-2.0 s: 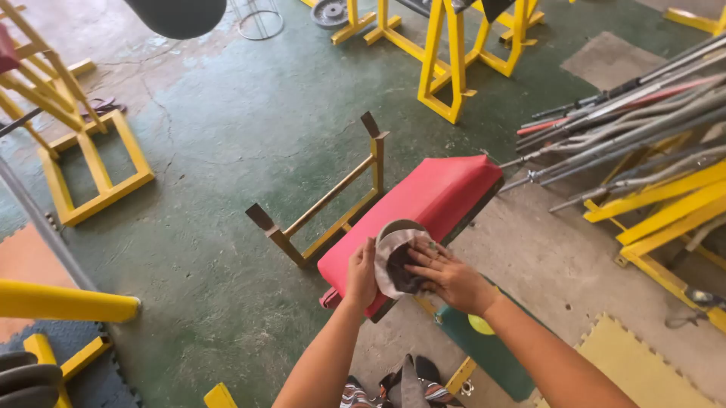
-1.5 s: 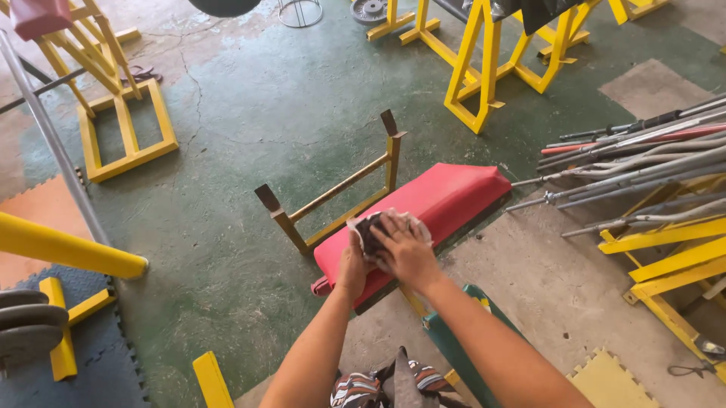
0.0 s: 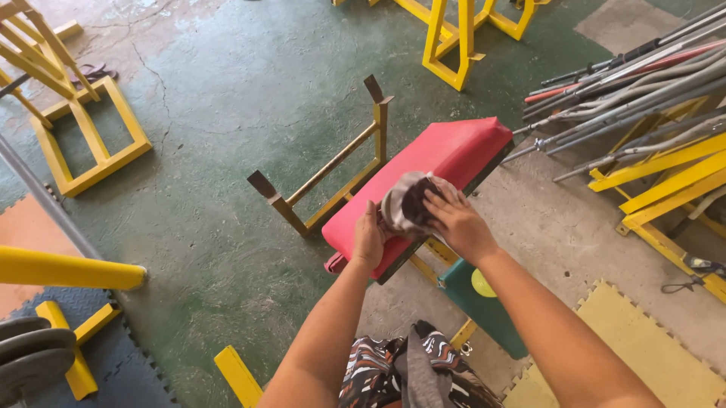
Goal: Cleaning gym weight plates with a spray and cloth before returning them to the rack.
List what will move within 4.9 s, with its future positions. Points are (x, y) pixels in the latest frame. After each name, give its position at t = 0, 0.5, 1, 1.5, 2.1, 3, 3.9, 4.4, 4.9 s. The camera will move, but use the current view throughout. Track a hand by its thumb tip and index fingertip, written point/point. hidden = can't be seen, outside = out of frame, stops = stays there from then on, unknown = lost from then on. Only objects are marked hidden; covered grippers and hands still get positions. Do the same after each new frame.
small gray weight plate: (392, 222) (398, 209) (400, 219) (407, 203) (420, 215) (366, 379) outside outside outside
black and white cloth: (413, 204) (416, 214) (407, 193) (429, 216) (466, 166) (481, 174) hidden hidden hidden
left hand: (367, 201)/(392, 198) (361, 203)/(389, 202) (367, 205)/(394, 205) (390, 200)/(393, 198) (400, 214)/(397, 211) (353, 394)/(345, 392) outside outside outside
right hand: (429, 229)/(421, 206) (431, 242)/(418, 219) (405, 206)/(392, 186) (444, 237)/(433, 222) (454, 189)/(454, 162) (362, 346)/(358, 356) outside outside outside

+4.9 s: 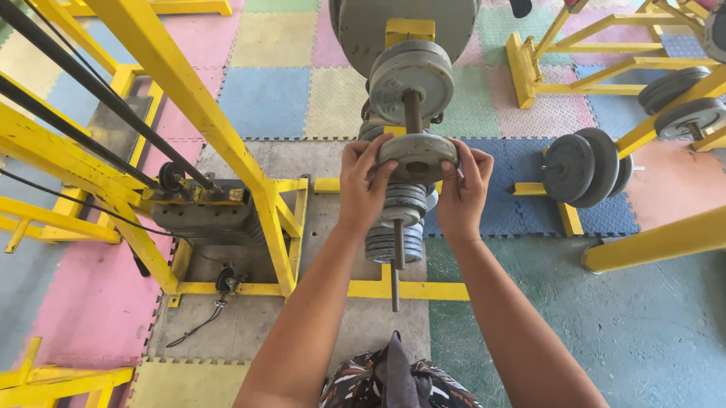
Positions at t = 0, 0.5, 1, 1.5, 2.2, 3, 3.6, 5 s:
small gray weight plate: (416, 158) (414, 135) (413, 111) (410, 103) (416, 95) stops
small gray weight plate: (398, 216) (398, 216) (398, 216) (398, 216) (398, 216) (394, 231) (395, 228) (419, 294)
left hand: (395, 161)/(390, 137) (394, 141)/(379, 128) (392, 118)/(375, 107) (391, 117)/(350, 92) (382, 129)/(352, 112) (369, 229)/(359, 235) (388, 219)/(377, 215) (416, 268)/(401, 280)
right hand: (447, 160)/(452, 142) (441, 144)/(454, 130) (438, 120)/(449, 107) (433, 117)/(449, 117) (434, 134)/(447, 122) (426, 239)/(421, 240) (412, 224)/(410, 224) (457, 290)/(432, 293)

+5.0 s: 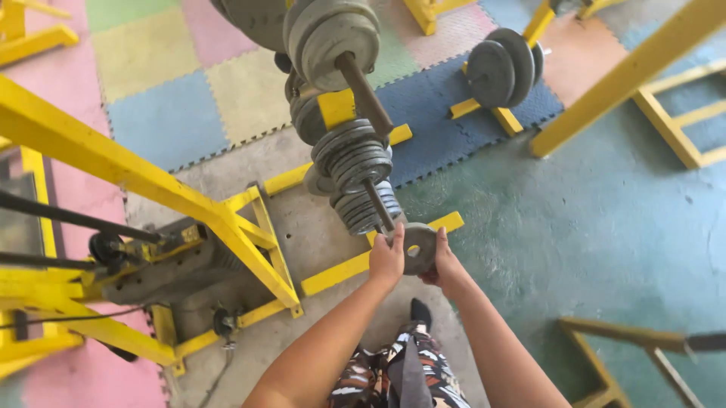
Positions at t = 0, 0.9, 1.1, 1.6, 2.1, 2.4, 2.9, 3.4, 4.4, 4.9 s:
small gray weight plate: (413, 249) outside outside outside outside outside outside outside outside outside
left hand: (401, 227)/(391, 244) outside outside outside outside outside outside outside outside outside
right hand: (444, 229)/(423, 242) outside outside outside outside outside outside outside outside outside

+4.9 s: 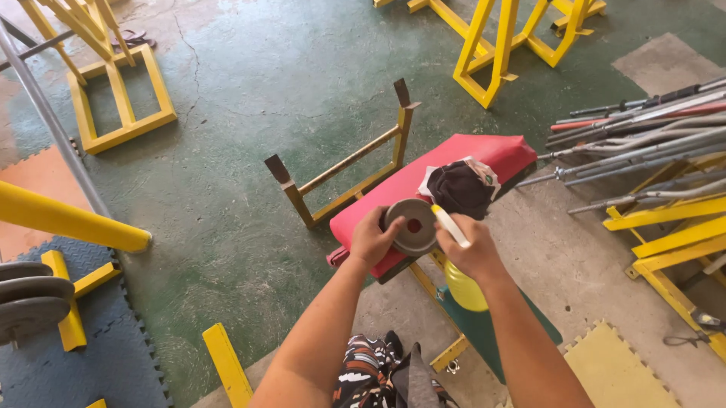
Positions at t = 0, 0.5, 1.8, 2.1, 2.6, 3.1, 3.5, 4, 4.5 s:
small gray weight plate: (413, 226) (411, 225) (395, 224) (392, 225) (398, 229) (404, 233) (409, 233) (390, 232) (395, 233)
black and white cloth: (459, 189) (459, 189) (459, 189) (459, 189) (459, 189) (454, 192) (431, 207) (401, 223) (401, 243)
yellow spray bottle: (464, 275) (468, 303) (498, 282) (502, 279) (496, 291) stops
left hand: (404, 220)/(392, 211) (405, 222)/(385, 204) (393, 223)/(374, 199) (391, 224)/(371, 200) (397, 228)/(375, 203) (397, 228)/(380, 206) (388, 219)/(389, 213) (375, 225)/(379, 217) (376, 227)/(382, 214)
right hand: (442, 229)/(444, 230) (456, 274)/(456, 264) (489, 281)/(496, 268) (490, 282)/(501, 265) (481, 279)/(507, 257) (442, 227)/(450, 201) (421, 211)/(427, 204) (395, 260)/(400, 217) (408, 275)/(399, 247)

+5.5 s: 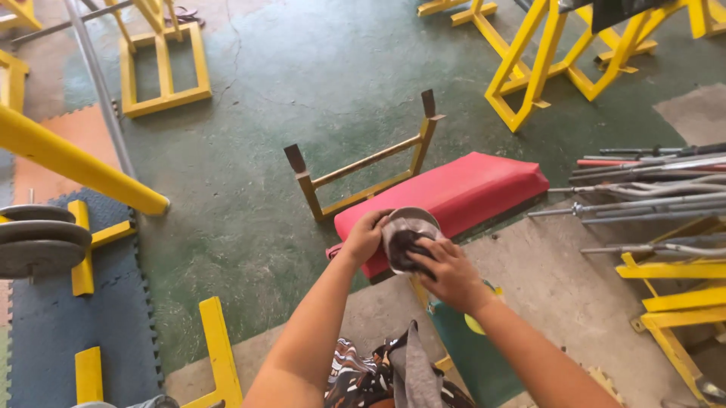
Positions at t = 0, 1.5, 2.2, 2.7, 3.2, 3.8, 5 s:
small gray weight plate: (411, 230) (403, 231) (434, 240) (410, 236) (403, 228) (396, 217) (392, 221)
black and white cloth: (410, 247) (425, 243) (458, 222) (452, 215) (386, 219) (418, 202) (379, 227)
left hand: (389, 218)/(397, 213) (387, 218)/(388, 210) (412, 246)/(424, 224) (396, 227)/(400, 221) (397, 228)/(384, 201) (391, 231)/(387, 213) (396, 235)/(394, 220)
right hand: (419, 275)/(412, 252) (421, 272)/(427, 248) (463, 229)/(455, 210) (433, 238)/(441, 213) (391, 232)/(383, 201) (421, 208)/(432, 175) (396, 231)/(380, 214)

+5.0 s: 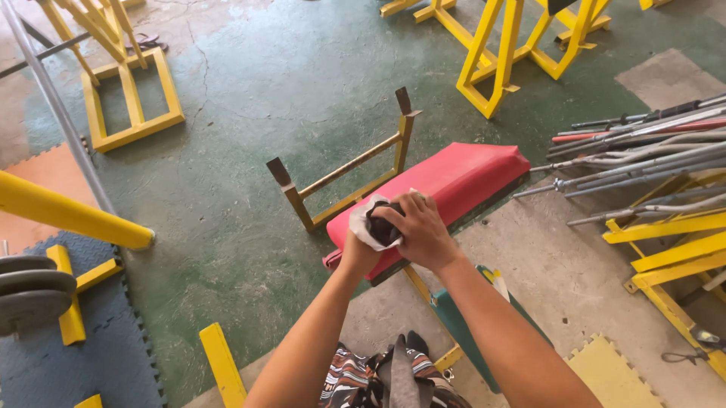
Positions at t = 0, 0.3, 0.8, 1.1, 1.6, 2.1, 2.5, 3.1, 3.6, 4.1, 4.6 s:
small gray weight plate: (390, 216) (389, 217) (392, 236) (397, 247) (396, 226) (401, 224) (399, 220) (398, 218) (399, 216) (402, 216) (404, 219)
black and white cloth: (380, 223) (417, 202) (386, 209) (387, 216) (427, 208) (428, 201) (440, 187) (446, 192) stops
yellow spray bottle: (496, 284) (496, 284) (496, 284) (496, 284) (496, 284) (496, 284) (496, 284) (496, 284) (452, 261) (449, 286) (446, 303)
left hand: (396, 229)/(393, 215) (392, 223)/(389, 215) (396, 229)/(395, 216) (394, 241)/(397, 225) (379, 218)/(389, 216) (392, 214)/(378, 213) (390, 210)/(379, 209) (396, 220)/(379, 204) (391, 220)/(379, 201) (386, 217)/(382, 202) (393, 221)/(386, 204)
right hand: (397, 225)/(379, 210) (413, 212)/(413, 196) (397, 207)/(389, 188) (399, 223)/(385, 206) (427, 221)/(422, 213) (438, 211)/(438, 186) (429, 218)/(430, 192) (482, 284)/(510, 264) (460, 270)/(472, 266) (442, 252)/(438, 243) (416, 257)/(426, 249)

